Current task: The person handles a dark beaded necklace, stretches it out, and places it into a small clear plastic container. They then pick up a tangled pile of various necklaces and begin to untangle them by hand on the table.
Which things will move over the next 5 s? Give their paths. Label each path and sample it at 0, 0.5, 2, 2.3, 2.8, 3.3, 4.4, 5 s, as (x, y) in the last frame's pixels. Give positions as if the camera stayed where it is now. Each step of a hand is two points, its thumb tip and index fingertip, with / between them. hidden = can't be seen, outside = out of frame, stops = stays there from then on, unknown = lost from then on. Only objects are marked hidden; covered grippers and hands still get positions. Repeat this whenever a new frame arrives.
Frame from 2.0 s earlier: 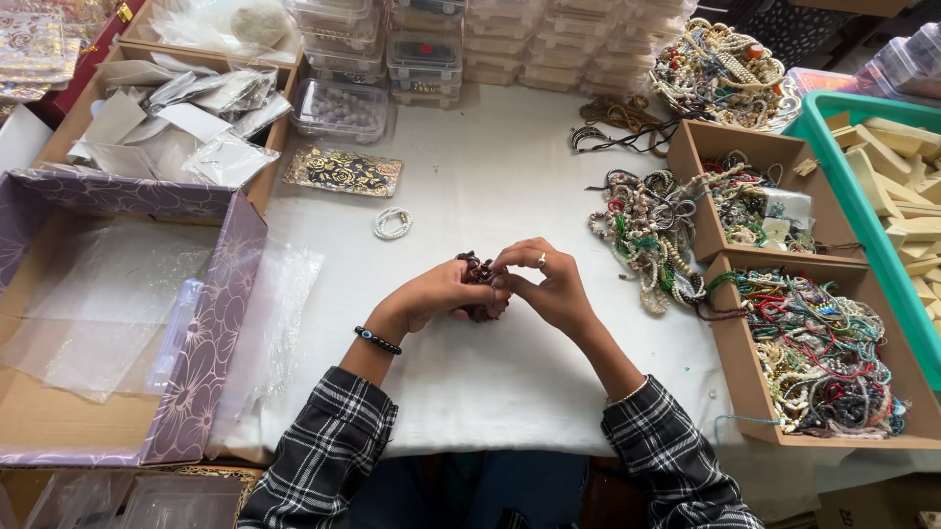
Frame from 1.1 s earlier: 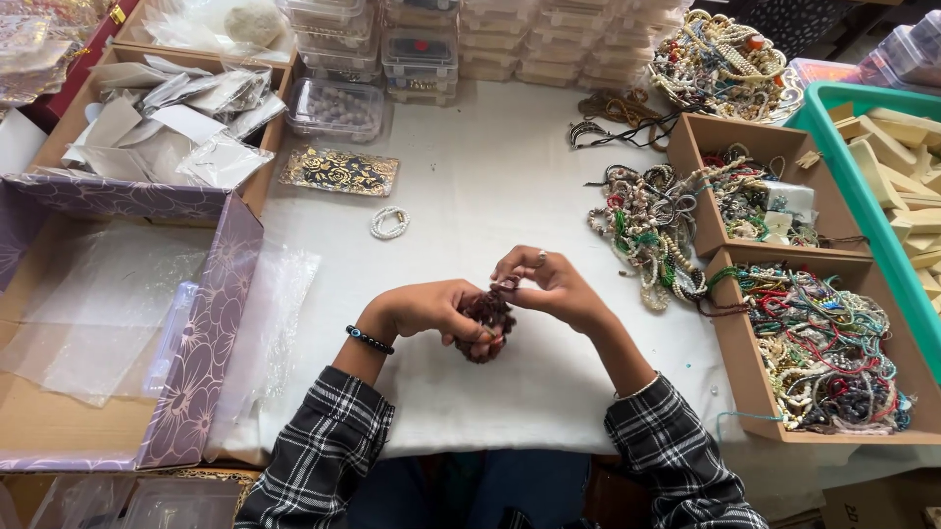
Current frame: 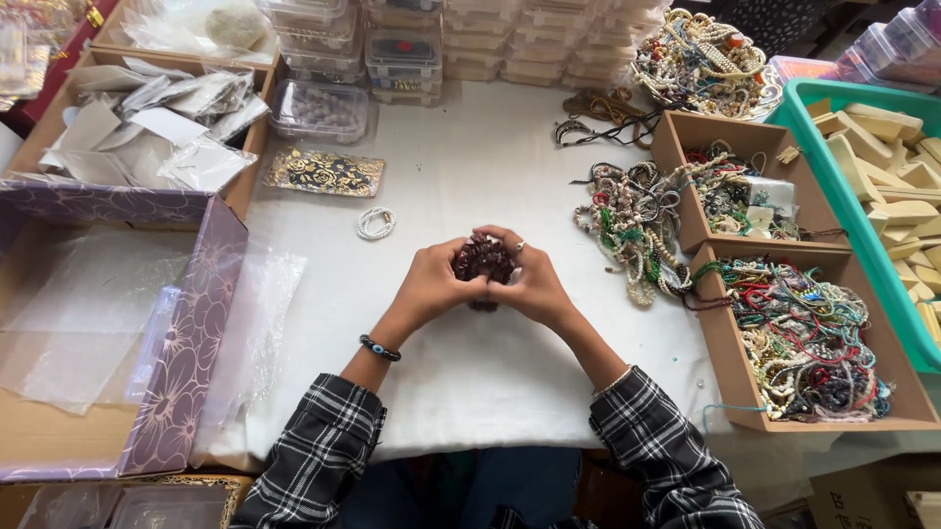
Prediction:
dark red beaded necklace: (482, 264) (501, 272) (473, 273) (479, 268) (414, 252) (495, 270) (438, 274) (495, 269)
left hand: (485, 279)/(482, 261) (491, 278)/(492, 245) (453, 240)/(498, 247) (450, 233)/(493, 236) (377, 225)/(406, 218) (463, 251)/(469, 235) (407, 239)/(445, 254) (440, 234)/(466, 220)
right hand: (482, 286)/(478, 232) (504, 288)/(498, 254) (475, 292)/(453, 244) (496, 263)/(486, 205) (488, 231)/(452, 230) (505, 243)/(488, 235) (472, 265)/(440, 264) (526, 237)/(502, 228)

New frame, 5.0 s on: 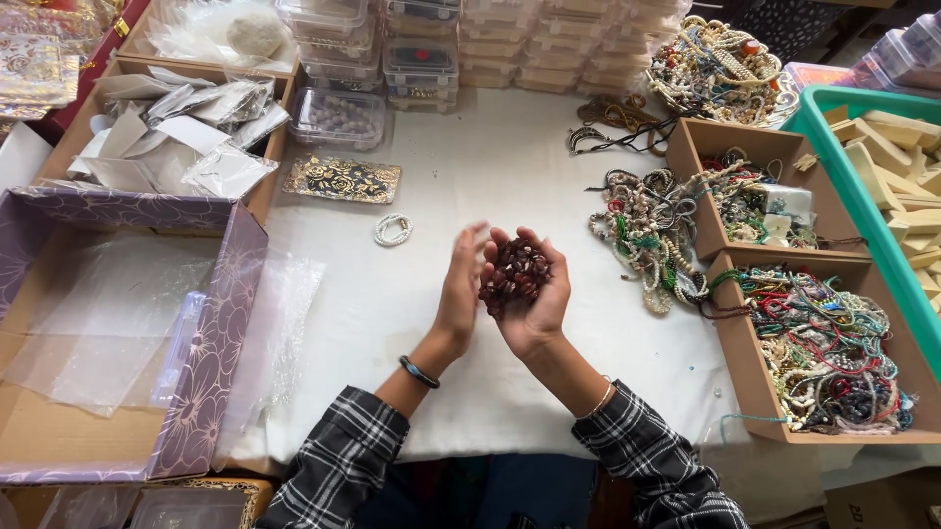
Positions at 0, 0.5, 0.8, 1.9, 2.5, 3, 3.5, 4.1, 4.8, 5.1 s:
dark red beaded necklace: (516, 273) (480, 298) (435, 268) (488, 286) (490, 277) (478, 283) (452, 270) (430, 269) (468, 294) (514, 262)
left hand: (461, 238)/(486, 224) (465, 252)/(497, 250) (400, 234)/(421, 222) (418, 224)/(458, 225) (467, 260)/(506, 264) (470, 257)/(502, 256) (432, 242)/(455, 235) (396, 223)/(424, 240) (395, 233)/(435, 243) (454, 245)/(482, 239)
right hand: (547, 241)/(522, 232) (537, 262)/(509, 253) (528, 245)/(508, 217) (508, 258)/(482, 245) (562, 235)/(532, 220) (559, 236)/(527, 229) (539, 238)/(523, 223) (489, 263)/(448, 255) (487, 267)/(452, 259) (552, 240)/(523, 222)

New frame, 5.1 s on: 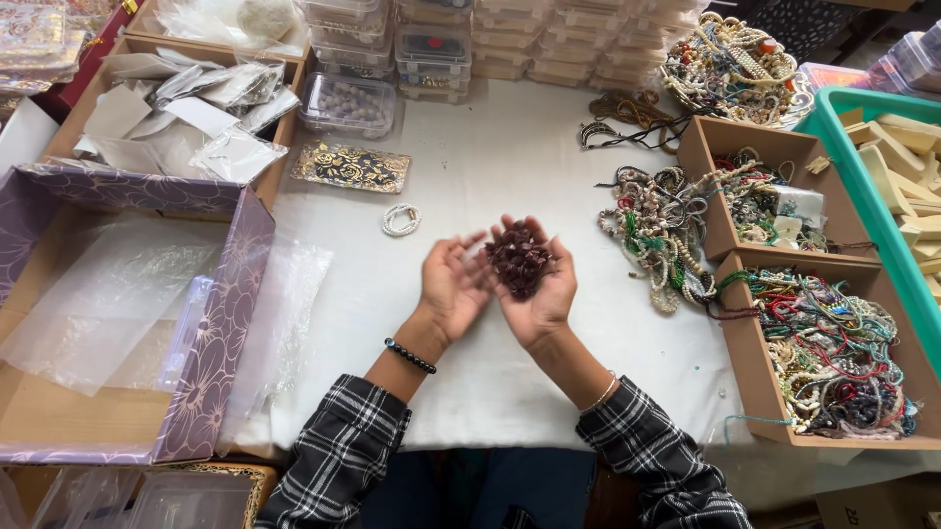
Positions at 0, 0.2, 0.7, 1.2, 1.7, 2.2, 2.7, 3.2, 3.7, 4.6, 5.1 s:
dark red beaded necklace: (518, 259) (508, 260) (479, 225) (494, 260) (558, 243) (521, 201) (524, 274) (516, 270) (519, 248) (517, 279) (518, 146)
left hand: (456, 239)/(485, 234) (463, 237)/(499, 228) (434, 193)/(467, 183) (414, 186)/(452, 199) (525, 224)/(548, 242) (428, 159)/(429, 165) (464, 209)/(464, 240) (479, 249)/(500, 190) (468, 220)/(463, 224) (454, 181)/(443, 175) (454, 178)/(462, 171)
right hand: (556, 237)/(528, 219) (571, 229)/(537, 210) (562, 227)/(530, 202) (510, 234)/(485, 232) (592, 208)/(600, 178) (627, 191)/(651, 153) (618, 189)/(613, 166) (593, 228)/(571, 215) (587, 228)/(585, 216) (575, 218)/(573, 229) (568, 231)/(569, 220)

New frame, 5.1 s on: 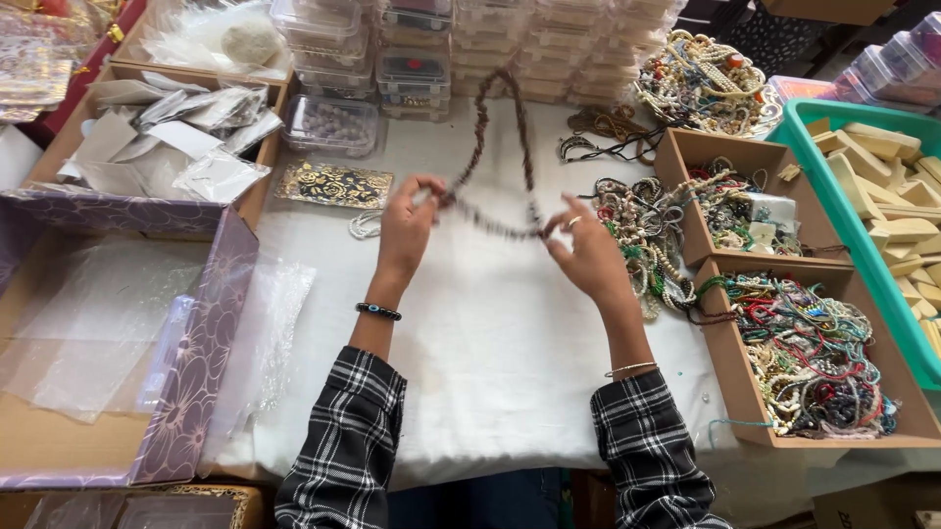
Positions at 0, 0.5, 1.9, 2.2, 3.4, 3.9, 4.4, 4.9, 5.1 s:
dark red beaded necklace: (497, 165) (497, 193) (473, 254) (449, 277) (464, 237) (463, 245) stops
left hand: (435, 197)/(443, 189) (453, 226)/(452, 214) (483, 246)/(471, 215) (448, 227)/(451, 203) (506, 314)/(493, 273) (431, 259)/(430, 241) (449, 232)/(435, 222) (447, 226)/(437, 226) (444, 221)/(436, 226)
right hand: (549, 245)/(550, 234) (468, 286)/(481, 283) (430, 420)/(460, 399) (489, 361)/(494, 346) (520, 266)/(506, 239) (470, 293)/(466, 241) (471, 311)/(457, 262) (471, 307)/(448, 271) (448, 313)/(455, 263)

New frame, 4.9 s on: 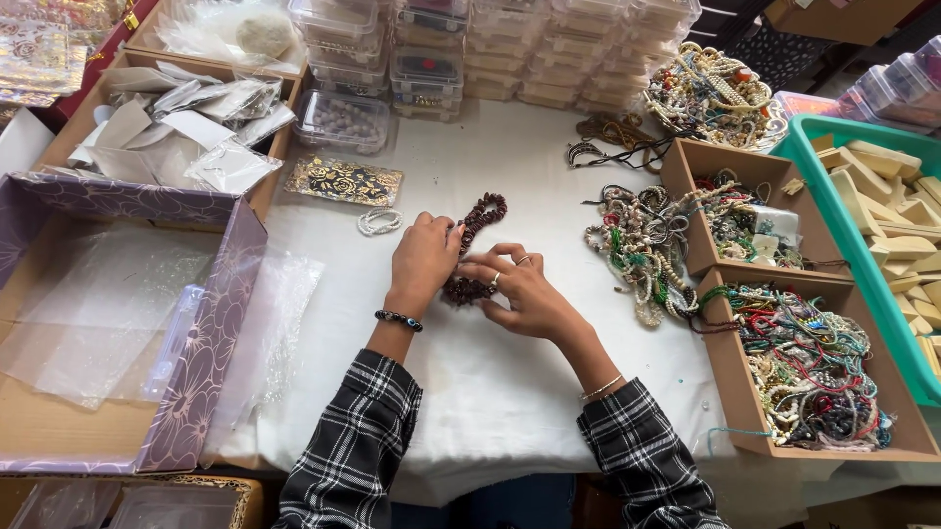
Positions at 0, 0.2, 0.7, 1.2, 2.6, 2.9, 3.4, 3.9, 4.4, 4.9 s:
dark red beaded necklace: (472, 253) (472, 254) (474, 250) (472, 257) (482, 269) (482, 271) (468, 270) (506, 271) (468, 280) (475, 267)
left hand: (461, 228)/(450, 227) (458, 223)/(449, 228) (452, 220)/(447, 228) (454, 221)/(449, 228) (465, 205)/(461, 198) (454, 201)/(454, 202) (455, 216)/(450, 215) (489, 286)/(491, 254) (451, 213)/(440, 193) (455, 213)/(460, 215)
right hand: (481, 310)/(460, 273) (458, 315)/(467, 265) (475, 298)/(472, 268) (494, 296)/(475, 284) (501, 254)/(505, 208) (498, 256)/(482, 231) (467, 274)/(467, 229) (545, 221)/(514, 209) (455, 308)/(457, 246) (471, 278)/(473, 253)

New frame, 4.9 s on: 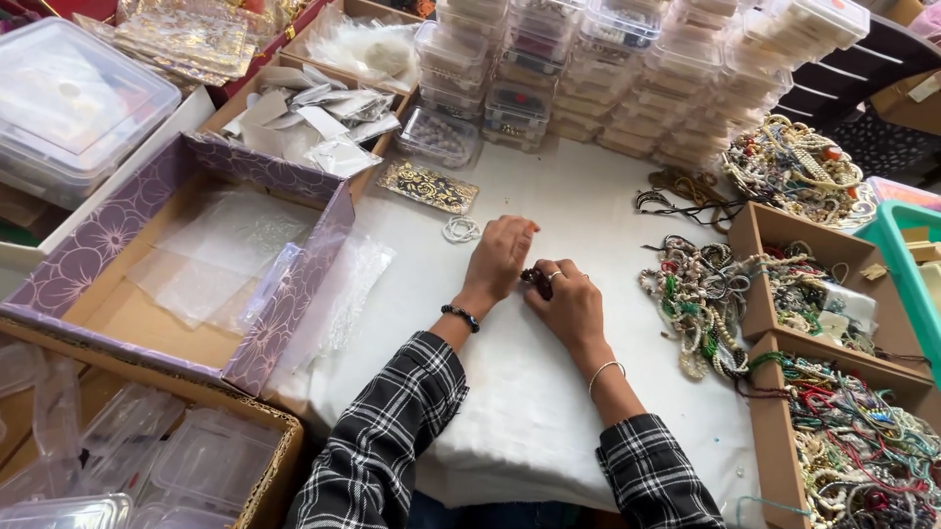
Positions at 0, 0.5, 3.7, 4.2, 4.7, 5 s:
dark red beaded necklace: (537, 281) (632, 272) (623, 273) (621, 276) (617, 298) (628, 295)
small clear plastic container: hidden hidden hidden hidden (157, 208) (464, 181)
left hand: (529, 227)/(534, 231) (546, 297)/(539, 261) unknown
right hand: (531, 290)/(538, 268) (683, 258)/(649, 231) (652, 254)/(615, 233) (645, 263)/(613, 245) (646, 272)/(609, 252) (652, 268)/(621, 252)

